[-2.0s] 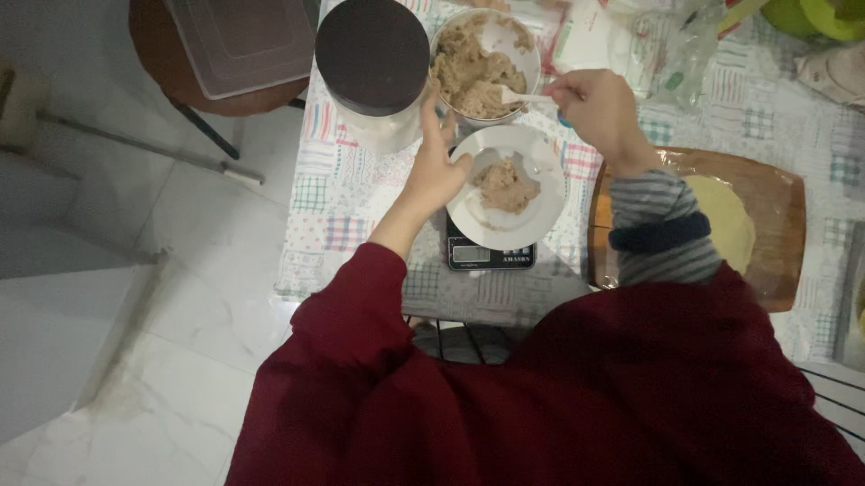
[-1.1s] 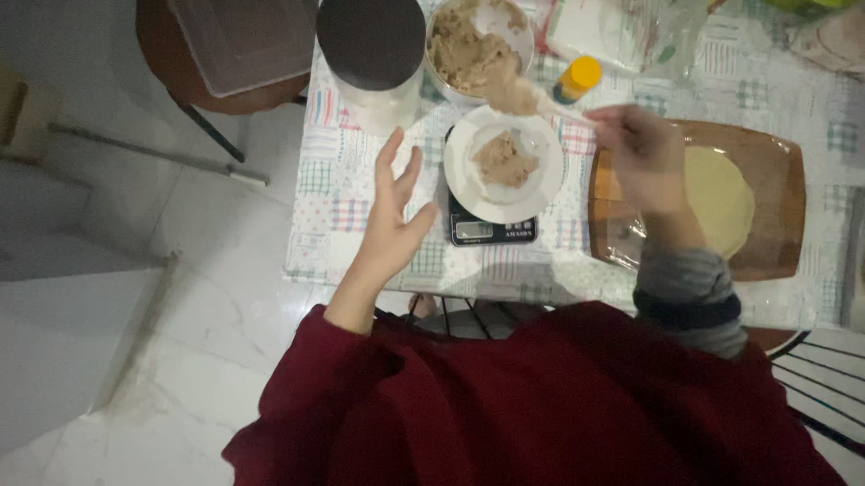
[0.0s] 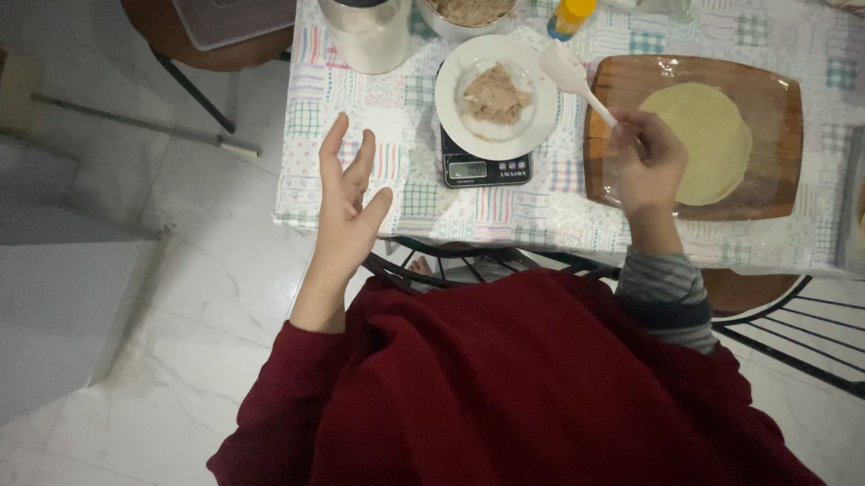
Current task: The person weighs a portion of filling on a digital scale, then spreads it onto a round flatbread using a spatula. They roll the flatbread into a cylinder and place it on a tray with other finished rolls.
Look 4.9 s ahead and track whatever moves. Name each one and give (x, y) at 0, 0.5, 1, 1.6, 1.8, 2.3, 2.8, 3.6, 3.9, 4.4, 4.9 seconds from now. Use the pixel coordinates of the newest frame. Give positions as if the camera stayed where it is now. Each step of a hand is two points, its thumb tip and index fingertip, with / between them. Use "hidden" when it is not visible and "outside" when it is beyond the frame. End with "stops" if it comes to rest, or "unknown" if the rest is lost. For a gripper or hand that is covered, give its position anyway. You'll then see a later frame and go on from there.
small white spatula: (584, 90) (579, 101) (560, 116) (487, 134) (492, 135) (508, 149) (557, 47) (547, 43) (537, 51) (577, 103) (534, 148)
white plate: (496, 97) (496, 97) (496, 97) (496, 97) (496, 97) (496, 97) (496, 97) (496, 97) (496, 97) (496, 97) (493, 126)
portion of brown filling: (495, 96) (495, 96) (495, 96) (495, 96) (495, 96) (495, 110) stops
left hand: (384, 196)/(344, 118) (384, 199)/(346, 124) (420, 187)/(405, 127) (461, 170)/(450, 124) (463, 169)/(451, 126) (468, 165)/(466, 122) (461, 154)/(448, 92) (428, 178)/(403, 120) (414, 182)/(387, 126) (447, 184)/(429, 133) (438, 149)/(412, 107)
right hand: (618, 129)/(614, 116) (610, 135)/(605, 124) (600, 138)/(594, 127) (515, 177)/(508, 155) (515, 170)/(513, 155) (539, 171)/(530, 164) (583, 84)/(581, 69) (580, 68)/(573, 51) (564, 70)/(557, 64) (612, 128)/(607, 119) (557, 177)/(554, 163)

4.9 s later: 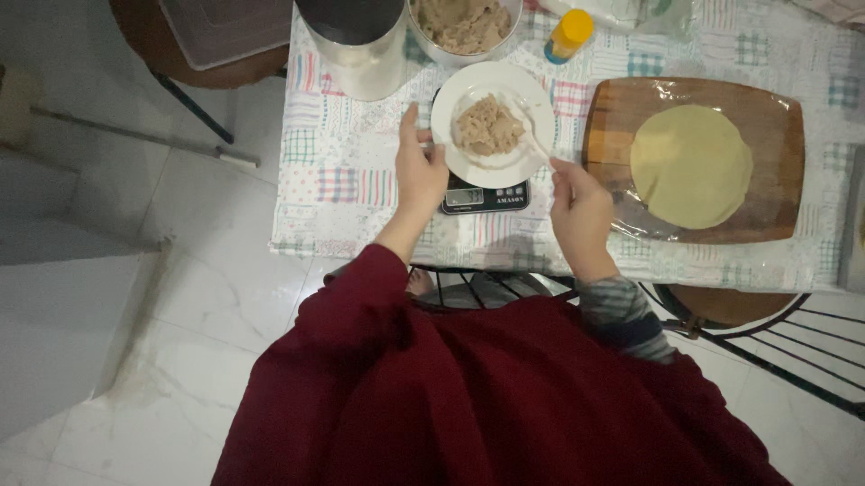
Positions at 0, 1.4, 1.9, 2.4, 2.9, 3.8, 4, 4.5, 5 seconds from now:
small white spatula: (535, 146) (585, 166) (714, 165) (764, 141) (764, 135) (797, 168) (783, 143) (774, 132) (750, 134)
white plate: (493, 124) (571, 116) (658, 132) (563, 128) (505, 114) (479, 113) stops
portion of brown filling: (488, 127) (580, 113) (716, 111) (740, 129) (749, 139) (730, 151) (720, 158) stops
left hand: (438, 148)/(412, 105) (534, 140)/(521, 86) (618, 153)/(606, 106) (535, 166)/(509, 132) (485, 158)/(456, 125) (463, 152)/(410, 143) (466, 153)/(407, 148) (675, 156)/(665, 111) (675, 133)/(674, 80)
right hand: (558, 175)/(555, 161) (610, 184)/(591, 173) (740, 183)/(722, 170) (798, 155)/(787, 147) (803, 167)/(806, 148) (859, 188)/(854, 176) (830, 164)/(827, 151) (815, 143)/(809, 132) (800, 142)/(791, 132)

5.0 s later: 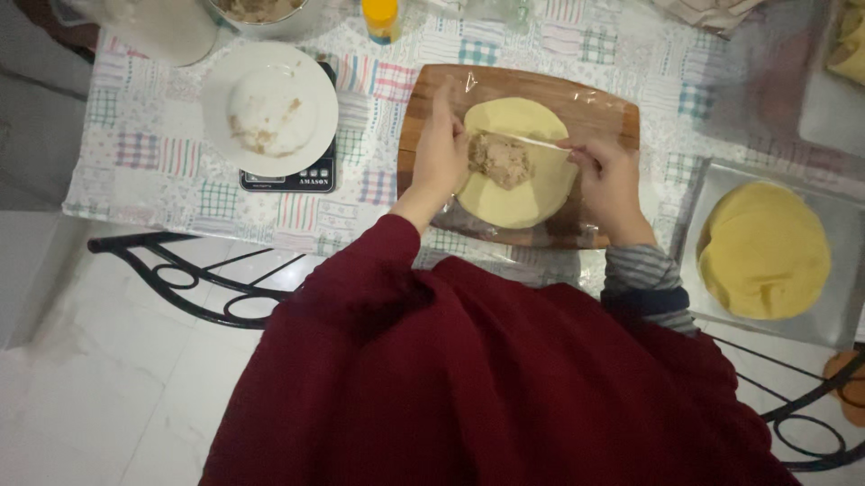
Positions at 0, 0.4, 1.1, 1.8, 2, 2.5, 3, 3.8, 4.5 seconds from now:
small white spatula: (527, 142) (519, 156) (515, 197) (543, 155) (522, 145) (516, 172) (529, 156) (531, 190) (549, 168)
portion of brown filling: (500, 159) (500, 167) (499, 163) (493, 162) (493, 162) (498, 169) (498, 175) stops
left hand: (461, 136)/(446, 77) (452, 137)/(444, 78) (457, 146)/(448, 93) (440, 141)/(427, 87) (450, 149)/(467, 84) (458, 146)/(463, 87) (453, 144)/(460, 90) (451, 142)/(459, 92) (445, 146)/(457, 93)
right hand: (574, 154)/(566, 143) (576, 164)/(561, 156) (557, 210)/(554, 200) (584, 178)/(578, 164) (566, 157)/(561, 147) (568, 181)/(557, 174) (580, 169)/(568, 158) (580, 203)/(570, 193) (598, 187)/(594, 173)

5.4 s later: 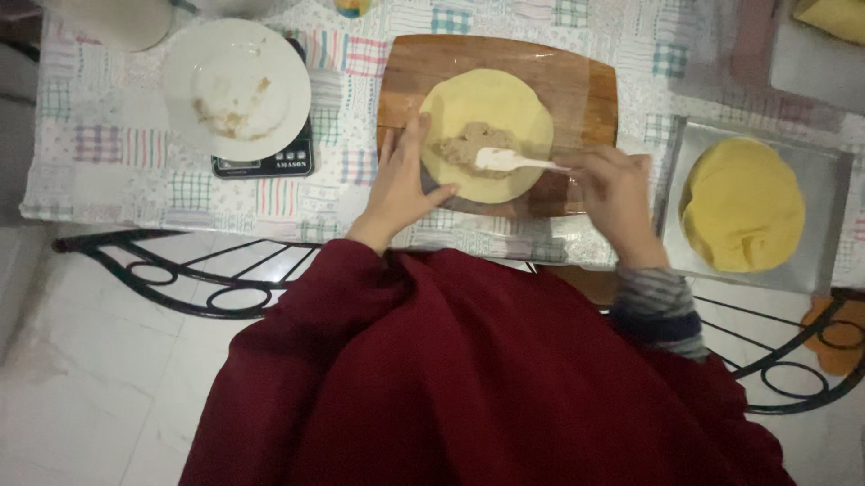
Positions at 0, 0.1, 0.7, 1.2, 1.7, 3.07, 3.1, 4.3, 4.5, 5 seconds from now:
small white spatula: (522, 162) (534, 156) (510, 124) (512, 139) (503, 169) (559, 133) (556, 136) (548, 161) (570, 156) (541, 146)
right hand: (573, 172)/(562, 164) (591, 168)/(584, 161) (556, 127)/(548, 121) (567, 142)/(553, 137) (556, 172)/(544, 166) (606, 149)/(598, 138) (601, 148)/(593, 137) (612, 171)/(591, 170) (620, 168)/(613, 165) (597, 168)/(588, 158)

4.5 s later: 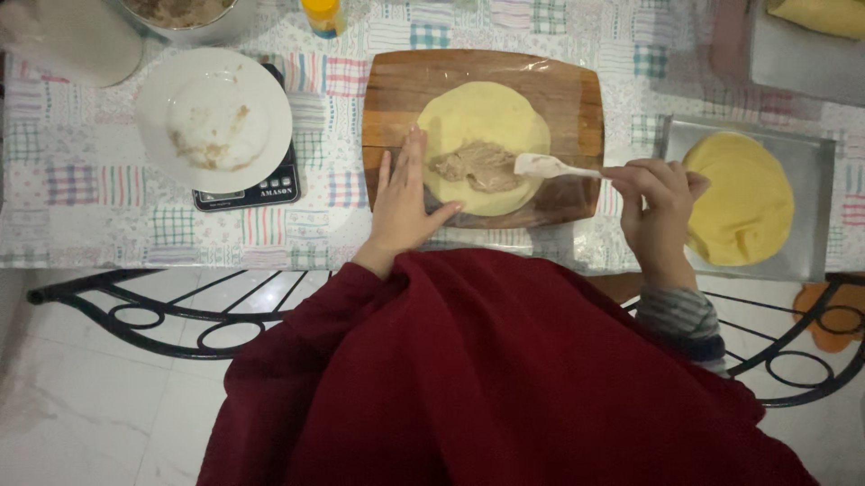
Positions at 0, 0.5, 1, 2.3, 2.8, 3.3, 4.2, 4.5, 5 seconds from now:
small white spatula: (562, 169) (533, 160) (520, 174) (467, 166) (478, 155) (531, 141) (509, 148) (516, 156) (511, 155)
left hand: (461, 205)/(416, 129) (460, 204)/(414, 130) (459, 207)/(410, 131) (454, 208)/(401, 136) (453, 210)/(402, 138) (458, 209)/(405, 138) (465, 98)/(471, 56) (460, 92)/(463, 55) (455, 93)/(459, 55)
right hand: (612, 179)/(605, 176) (589, 179)/(580, 170) (562, 207)/(556, 200) (508, 180)/(507, 171) (518, 166)/(518, 161) (576, 149)/(577, 141) (554, 153)/(546, 145) (560, 157)/(551, 149) (560, 159)/(550, 154)

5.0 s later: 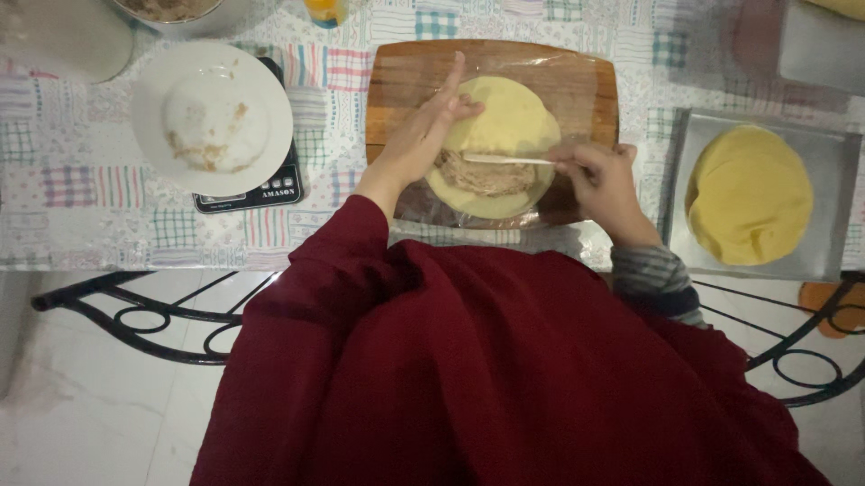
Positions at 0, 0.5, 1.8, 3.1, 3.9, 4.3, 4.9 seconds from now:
small white spatula: (510, 159) (510, 169) (545, 167) (561, 184) (560, 148) (527, 178) (482, 189)
left hand: (449, 97)/(455, 55) (448, 96)/(454, 56) (445, 95)/(449, 55) (445, 97)/(449, 57) (429, 107)/(431, 55) (448, 222)/(399, 129) (446, 221)/(391, 149)
right hand: (561, 164)/(550, 159) (564, 177)/(553, 168) (587, 182)/(584, 173) (615, 184)/(609, 183) (605, 174)/(606, 165) (548, 227)/(549, 217) (510, 246)/(507, 232)

